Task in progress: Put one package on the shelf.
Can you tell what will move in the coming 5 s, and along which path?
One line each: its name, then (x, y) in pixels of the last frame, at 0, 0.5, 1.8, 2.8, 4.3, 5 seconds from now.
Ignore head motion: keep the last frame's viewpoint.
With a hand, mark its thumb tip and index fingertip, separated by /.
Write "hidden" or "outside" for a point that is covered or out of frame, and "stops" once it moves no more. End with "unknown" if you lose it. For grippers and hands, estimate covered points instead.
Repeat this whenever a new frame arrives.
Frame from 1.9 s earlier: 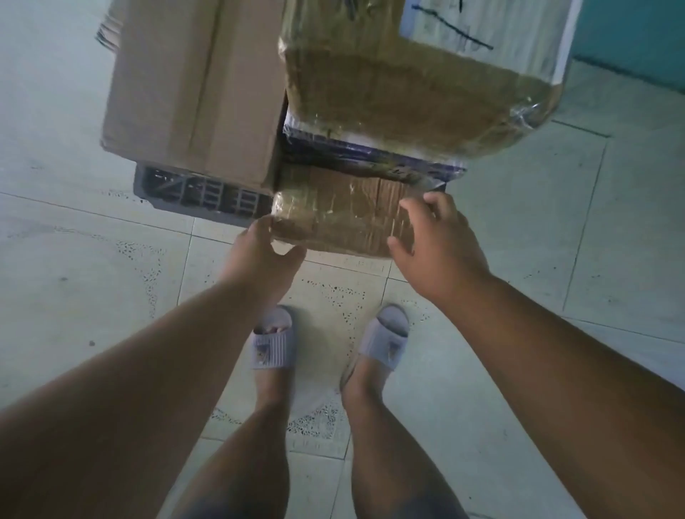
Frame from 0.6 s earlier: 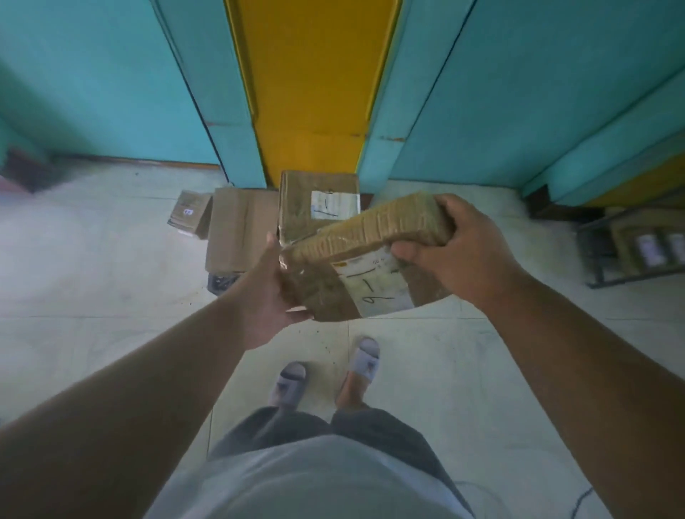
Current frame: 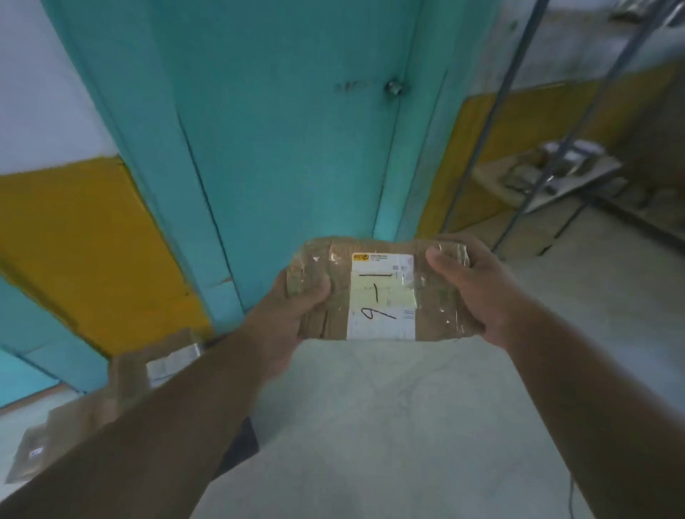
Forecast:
small taped brown parcel: (383, 291) (635, 179) outside outside hidden hidden
left hand: (329, 280)/(325, 267) (595, 170)/(567, 162) outside outside outside outside
right hand: (426, 249)/(429, 246) outside outside outside outside outside

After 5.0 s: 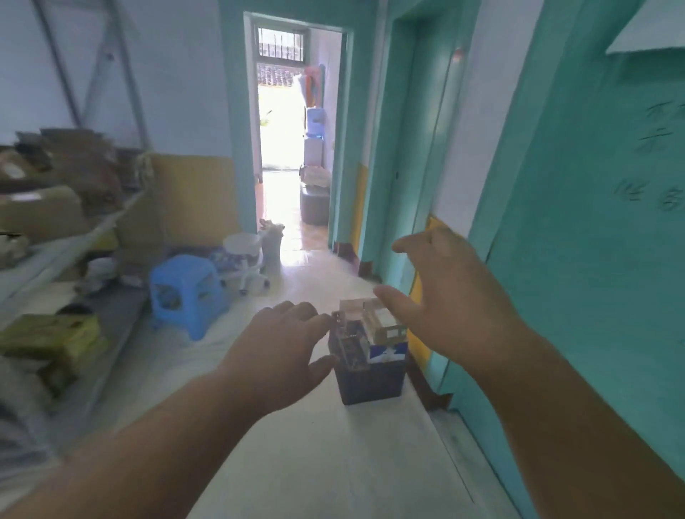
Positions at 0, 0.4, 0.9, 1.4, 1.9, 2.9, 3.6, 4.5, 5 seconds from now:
brown box with white label marked 1-6: (383, 323) (383, 323) (383, 323) (383, 323) (383, 319) (390, 258) (409, 205) (584, 281) hidden
left hand: (344, 352)/(344, 317) (300, 264)/(304, 253) (346, 238)/(352, 235) (361, 248)/(368, 247) (367, 298)/(366, 297) (376, 236)/(384, 235) (380, 197)/(401, 185) (472, 250)/(568, 195) unknown
right hand: (376, 280)/(389, 238) (325, 221)/(336, 205) (364, 213)/(374, 205) (378, 226)/(389, 224) (389, 295)/(399, 295) (392, 237)/(395, 240) (397, 177)/(405, 177) (528, 168)/(592, 83) unknown

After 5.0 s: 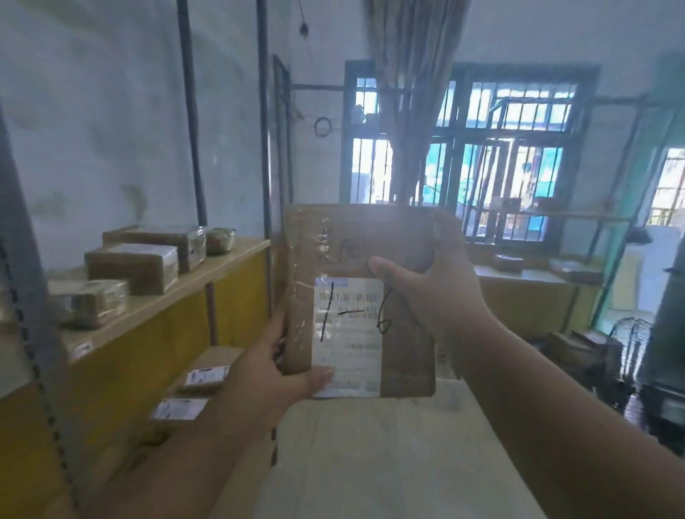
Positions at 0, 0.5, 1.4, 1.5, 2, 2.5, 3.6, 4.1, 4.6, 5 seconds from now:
brown box with white label marked 1-6: (364, 301) (329, 234) (299, 201) (293, 200) (267, 204) (255, 218) (286, 209) hidden hidden hidden
left hand: (332, 379)/(303, 297) (317, 267)/(300, 230) (298, 222)/(284, 199) (292, 222)/(278, 200) (274, 217)/(254, 187) (259, 219)/(237, 203) (260, 249)/(246, 239) (281, 405)/(255, 430) unknown
right hand: (368, 260)/(415, 214) (334, 210)/(355, 190) (296, 187)/(299, 172) (287, 185)/(289, 171) (252, 183)/(253, 178) (235, 199)/(229, 189) (263, 214)/(251, 196) (286, 315)/(250, 288) unknown

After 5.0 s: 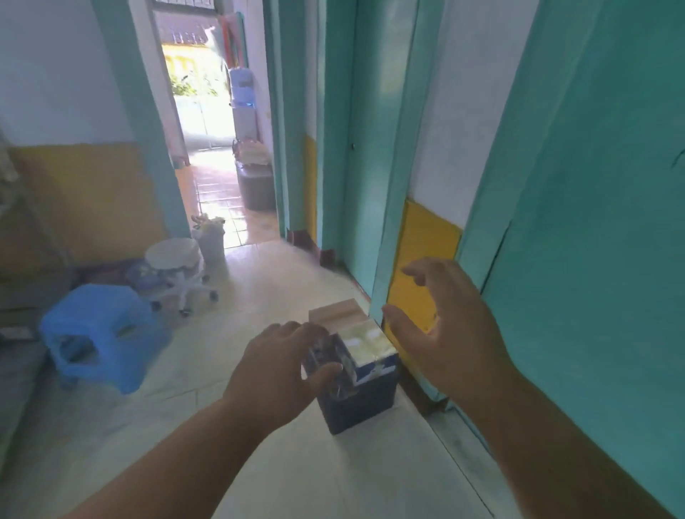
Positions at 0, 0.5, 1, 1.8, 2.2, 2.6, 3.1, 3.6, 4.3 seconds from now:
white and blue printed carton: (366, 350) (366, 350) (366, 350) (370, 353) (381, 337) (362, 279) (378, 266) (378, 302) outside
left hand: (341, 362)/(330, 331) (342, 245)/(340, 237) (344, 246)/(349, 241) (345, 333)/(345, 327) (360, 310)/(360, 307) (353, 233)/(349, 245) (336, 245)/(365, 223) (364, 254)/(364, 254) (369, 430)/(408, 441)
right hand: (384, 308)/(397, 271) (364, 205)/(374, 196) (363, 218)/(375, 214) (367, 344)/(377, 343) (374, 327)/(388, 330) (379, 244)/(388, 250) (388, 232)/(389, 238) (372, 262)/(392, 270) outside

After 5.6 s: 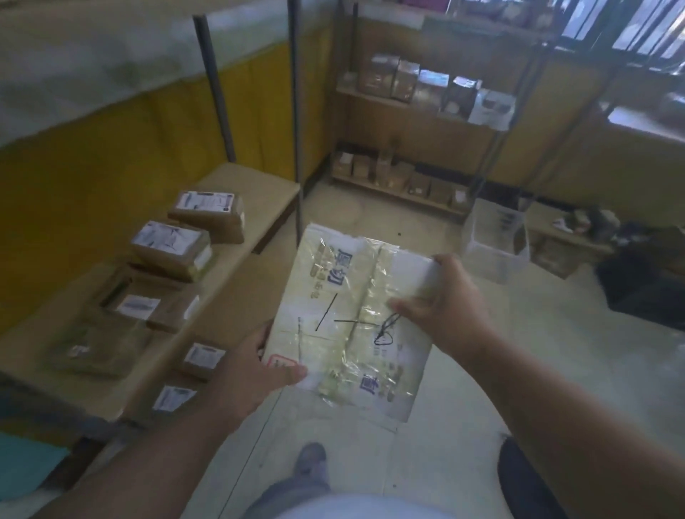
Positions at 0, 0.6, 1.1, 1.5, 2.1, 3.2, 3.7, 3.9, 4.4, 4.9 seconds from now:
white and blue printed carton: (354, 322) (353, 228) (330, 271) (301, 301) (243, 301) (221, 302) stops
left hand: (308, 372)/(299, 336) (354, 239)/(332, 234) (354, 285)/(324, 289) (314, 315)/(280, 311) (256, 314)/(235, 316) (283, 348)/(267, 357) (364, 499)/outside outside unknown
right hand: (384, 302)/(424, 259) (378, 195)/(387, 171) (341, 235)/(331, 215) (302, 273)/(291, 254) (262, 299)/(242, 282) (272, 330)/(257, 322) (317, 484)/(276, 491) outside unknown

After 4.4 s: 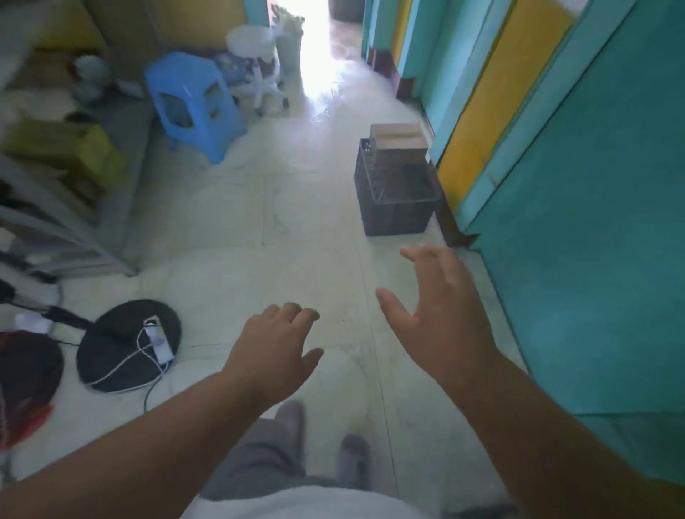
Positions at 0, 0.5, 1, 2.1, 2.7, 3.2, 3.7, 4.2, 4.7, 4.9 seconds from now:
large cardboard box with yellow tape: (398, 142) (398, 142) (398, 142) (398, 142) (390, 106) (423, 15) (416, 12) (393, 48) (443, 108) (454, 136)
left hand: (324, 347)/(318, 312) (333, 137)/(334, 121) (356, 54)/(355, 47) (365, 108)/(371, 108) (386, 74)/(394, 75) outside outside outside (422, 42)/(450, 40) (438, 62)/(471, 57)
right hand: (381, 288)/(405, 250) (384, 87)/(407, 69) (397, 14)/(412, 2) (385, 116)/(395, 119) (403, 88)/(413, 94) outside outside outside (394, 66)/(399, 81) (413, 95)/(405, 127)

